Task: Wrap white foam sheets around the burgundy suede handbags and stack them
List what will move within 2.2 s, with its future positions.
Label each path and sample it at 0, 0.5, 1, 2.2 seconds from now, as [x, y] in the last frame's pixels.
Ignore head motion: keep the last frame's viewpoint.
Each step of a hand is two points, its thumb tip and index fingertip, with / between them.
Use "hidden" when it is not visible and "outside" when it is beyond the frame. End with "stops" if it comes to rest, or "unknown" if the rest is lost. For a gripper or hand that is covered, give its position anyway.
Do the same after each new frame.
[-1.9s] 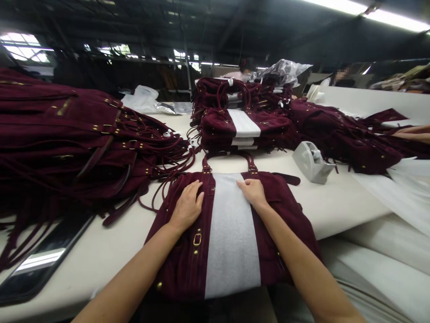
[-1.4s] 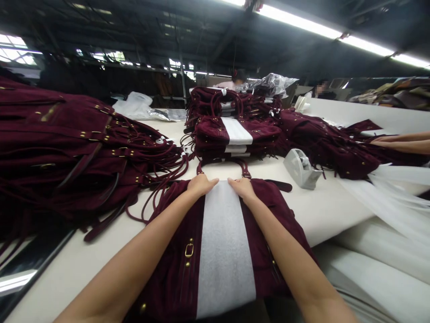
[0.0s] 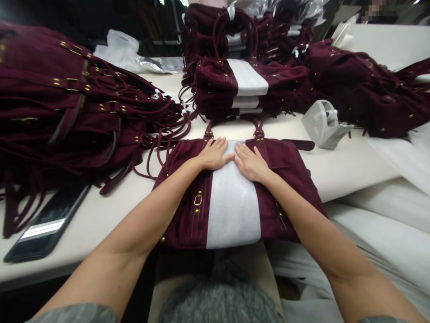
left hand: [234, 155]/[228, 142] [236, 160]/[227, 144] [239, 158]/[236, 144] [177, 224]/[181, 204]
right hand: [235, 158]/[234, 149] [234, 156]/[235, 146] [238, 217]/[236, 192] [327, 202]/[323, 192]

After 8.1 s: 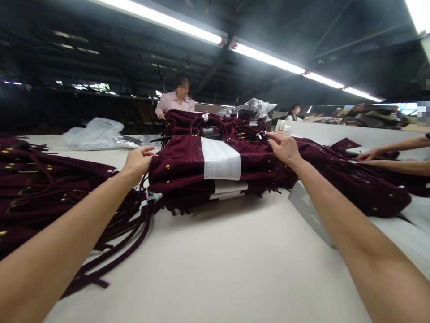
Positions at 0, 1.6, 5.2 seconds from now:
burgundy suede handbag: [218, 161] [204, 159] [204, 159]
left hand: [159, 150]/[156, 147] outside unknown

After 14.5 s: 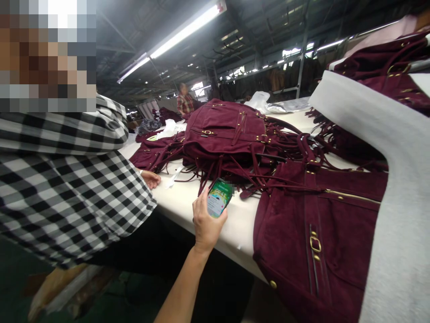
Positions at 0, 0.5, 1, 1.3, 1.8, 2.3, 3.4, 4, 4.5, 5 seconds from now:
white foam sheet: hidden hidden outside outside outside [423, 253] [372, 257] [388, 266] [414, 268] [399, 262]
black smartphone: [218, 199] [223, 197] [243, 205] [247, 204] [241, 193] [241, 189] [237, 199] stops
left hand: [221, 207]/[208, 188] [227, 206]/[214, 186] [245, 216]/[236, 194] [248, 216]/[239, 193] [245, 199]/[236, 184] [250, 188]/[241, 178] [343, 188]/[336, 179] [375, 214]/[399, 213] [429, 289]/outside outside

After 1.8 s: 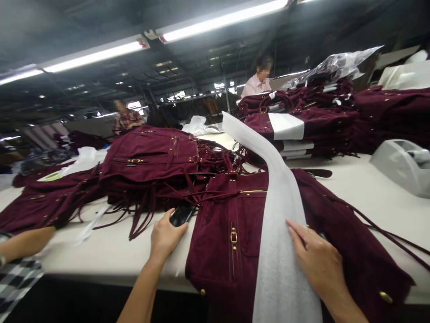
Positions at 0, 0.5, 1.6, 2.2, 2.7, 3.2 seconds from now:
burgundy suede handbag: [279, 238] [279, 238] [279, 238] [263, 231] hidden hidden
white foam sheet: [284, 215] [281, 217] [263, 232] [271, 234] [276, 229] [272, 228]
black smartphone: [180, 217] [177, 214] [174, 225] stops
left hand: [183, 223]/[173, 210] [184, 211]/[176, 203] [248, 188]/[244, 183] [262, 201]/[272, 196] [282, 238]/[287, 233] outside/[301, 273]
right hand: [293, 230]/[286, 221] [292, 229]/[284, 220] [296, 292]/[302, 252] outside/[298, 320] unknown

